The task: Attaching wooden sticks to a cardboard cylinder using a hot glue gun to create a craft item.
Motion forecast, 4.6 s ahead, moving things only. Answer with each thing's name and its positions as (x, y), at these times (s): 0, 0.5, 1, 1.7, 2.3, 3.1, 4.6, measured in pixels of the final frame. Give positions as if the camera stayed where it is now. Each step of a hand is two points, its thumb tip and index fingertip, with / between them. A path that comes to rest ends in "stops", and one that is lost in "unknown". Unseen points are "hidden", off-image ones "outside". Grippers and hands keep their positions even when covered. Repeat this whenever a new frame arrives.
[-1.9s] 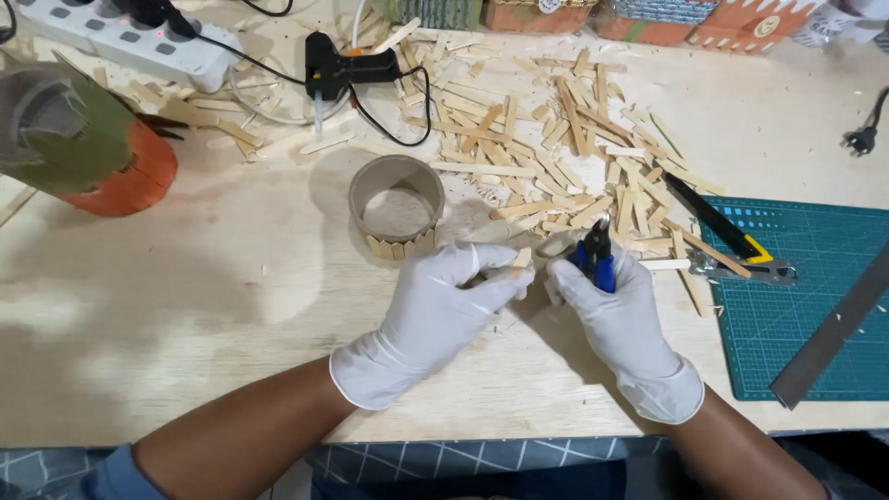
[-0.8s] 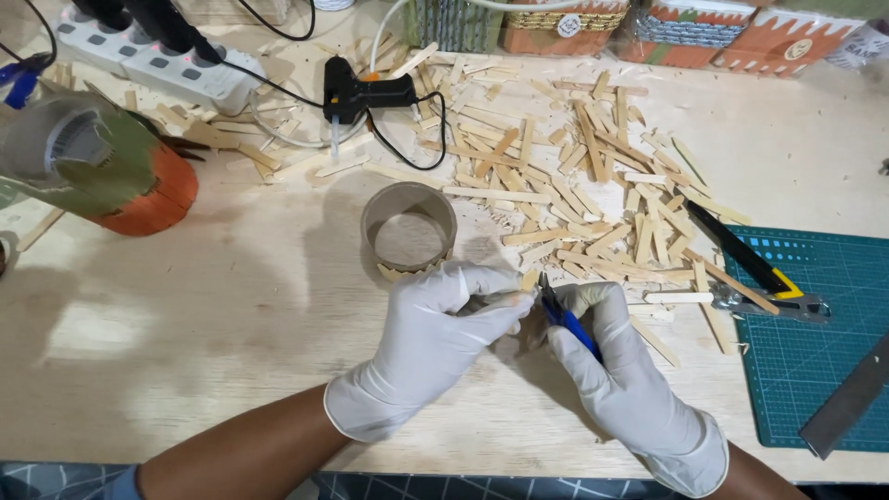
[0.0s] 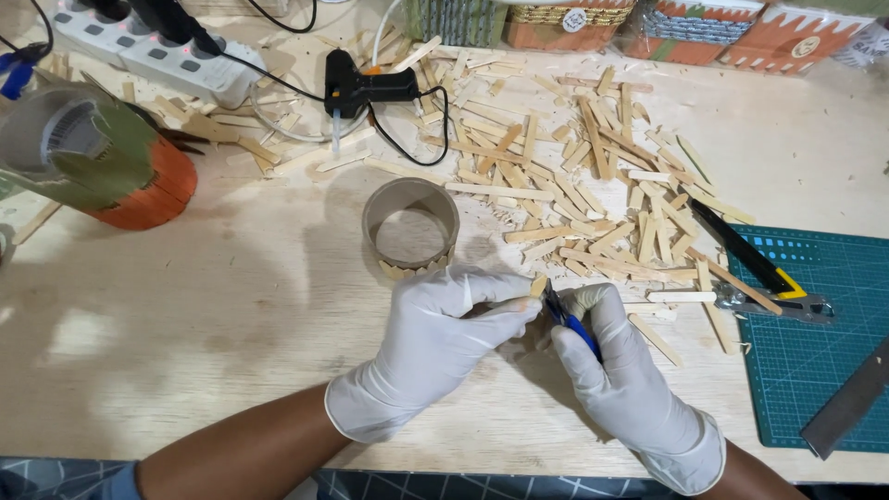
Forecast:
small blue-handled flush cutters: (565, 317) (566, 319) (574, 329) (611, 299) (623, 323) (614, 300) (573, 327)
short pointed wooden stick: (536, 287) (536, 290) (544, 307) (549, 310) (566, 330) (546, 302) (543, 298)
left hand: (533, 310)/(536, 287) (535, 311)/(533, 303) (543, 324)/(534, 332) (544, 318)/(533, 308) (549, 336)/(548, 336) (543, 325)/(534, 315) (535, 314)/(530, 292)
right hand: (560, 333)/(557, 316) (554, 332)/(553, 287) (555, 330)/(567, 347) (578, 313)/(568, 302) (575, 331)/(578, 323) (582, 316)/(567, 297) (571, 346)/(576, 332)

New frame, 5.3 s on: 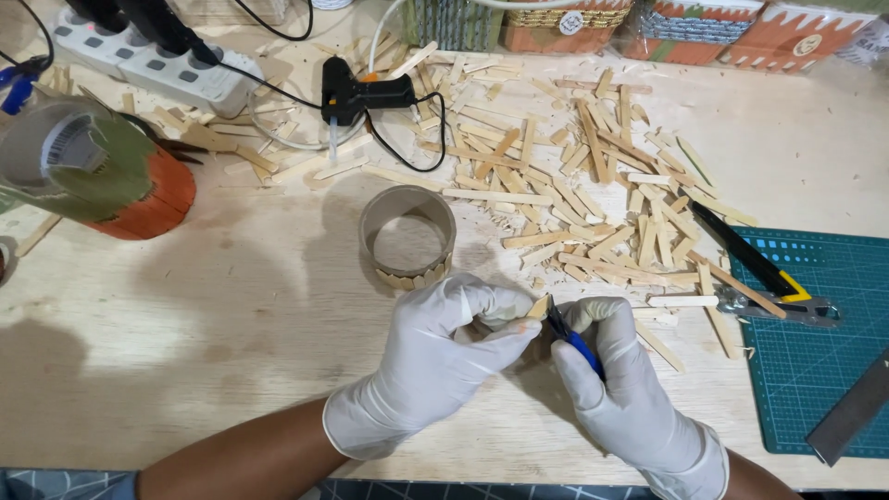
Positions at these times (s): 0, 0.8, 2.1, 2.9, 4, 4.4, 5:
small blue-handled flush cutters: (568, 335) (573, 344) (615, 297) (584, 302) (562, 329) (567, 333) (596, 291)
right hand: (563, 348)/(572, 332) (562, 355)/(541, 353) (577, 313)/(568, 303) (570, 320)/(581, 300) (562, 341)/(566, 345) (556, 342)/(544, 351) (590, 305)/(572, 324)

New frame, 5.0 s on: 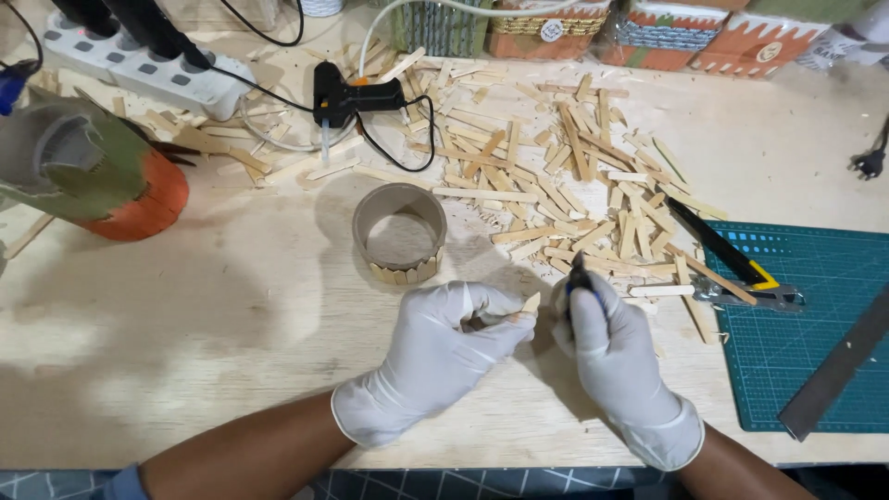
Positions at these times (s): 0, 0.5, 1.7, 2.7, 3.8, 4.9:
small blue-handled flush cutters: (579, 285) (538, 314) (546, 307) stops
short pointed wooden stick: (529, 306) (473, 245) (376, 135) (357, 150) stops
black hot glue gun: (349, 96) (349, 96) (349, 96) (330, 67) (438, 151) (435, 148)
left hand: (529, 323)/(520, 309) (483, 249)/(485, 220) (367, 141)/(366, 127) (343, 148)/(333, 141) (345, 149)/(341, 154) (352, 153)/(348, 154)
right hand: (573, 295)/(558, 314) (503, 357)/(526, 283) (389, 152)/(390, 154) (352, 103)/(336, 53) (436, 175)/(435, 161) (433, 167)/(442, 174)

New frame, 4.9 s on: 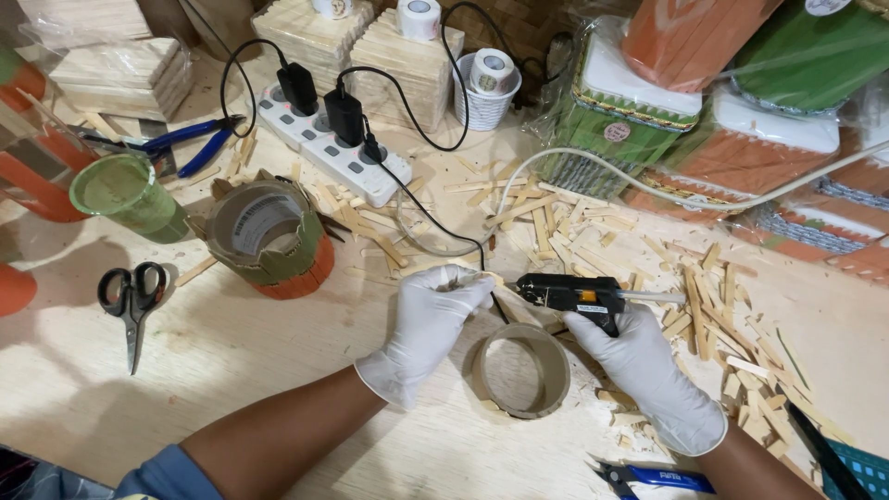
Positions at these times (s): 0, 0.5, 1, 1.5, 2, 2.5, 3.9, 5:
short pointed wooden stick: (503, 285) (502, 284) (499, 286) (485, 263) (459, 234) (570, 339) (738, 456) (620, 454)
black hot glue gun: (572, 294) (570, 295) (561, 299) (602, 248) (491, 201) (505, 205) stops
short cardboard cylinder with unpainted sticks: (521, 371) (521, 371) (521, 371) (521, 371) (521, 371) (521, 371) (596, 415) (604, 435)
left hand: (498, 282)/(494, 282) (494, 281)/(490, 281) (493, 282)/(489, 282) (474, 267)/(463, 257) (447, 233)/(443, 229) (555, 305)/(547, 288) (612, 496)/(604, 437) (621, 492)/(620, 463)
right hand: (566, 311)/(572, 320) (561, 309)/(570, 317) (552, 318)/(575, 323) (604, 289)/(618, 292) (517, 226)/(512, 189) (609, 382)/(593, 352) (732, 481)/(733, 482) outside/(678, 484)

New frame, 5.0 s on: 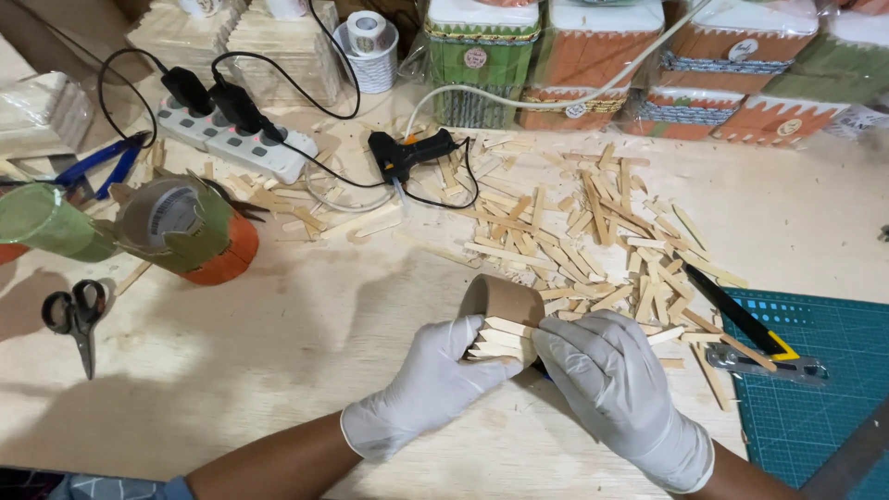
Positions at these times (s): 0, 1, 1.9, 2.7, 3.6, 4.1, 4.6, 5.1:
short pointed wooden stick: (508, 328) (509, 338) (511, 345) (510, 349) (502, 338) (498, 335) (496, 336) (510, 346)
left hand: (520, 361)/(517, 339) (493, 337)/(498, 346) (499, 343)/(496, 360) (500, 346)/(505, 358) (494, 336)/(508, 328) (492, 328)/(504, 318) (489, 332)/(499, 311) (516, 360)/(519, 333)
right hand: (531, 358)/(542, 333) (565, 336)/(549, 324) (541, 352)/(569, 346) (537, 358)/(568, 353) (545, 353)/(565, 346) (521, 385)/(548, 358) (589, 297)/(612, 305) (534, 365)/(544, 356)

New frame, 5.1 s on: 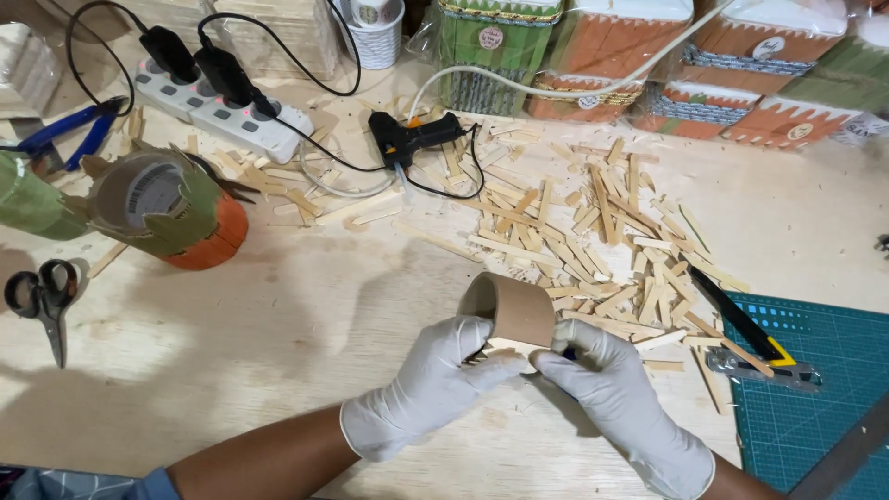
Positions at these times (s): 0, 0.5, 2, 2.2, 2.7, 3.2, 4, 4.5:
short pointed wooden stick: (517, 344) (510, 351) (470, 281) (486, 272) (525, 335) (565, 300) (546, 279) hidden
short cardboard cylinder with unpainted sticks: (507, 318) (508, 320) (467, 311) (478, 302) (518, 330) (541, 325) (528, 309) (475, 290)
left hand: (525, 361)/(530, 332) (520, 356)/(524, 333) (450, 230)/(457, 268) (482, 255)/(484, 276) (516, 348)/(527, 344) (514, 363)/(529, 328) (514, 344)/(519, 307) (470, 318)/(472, 295)
right hand: (539, 363)/(549, 355) (531, 371)/(537, 362) (616, 310)/(595, 302) (552, 340)/(561, 326) (544, 355)/(541, 354) (596, 321)/(593, 356) (583, 334)/(567, 336) (601, 300)/(600, 270)

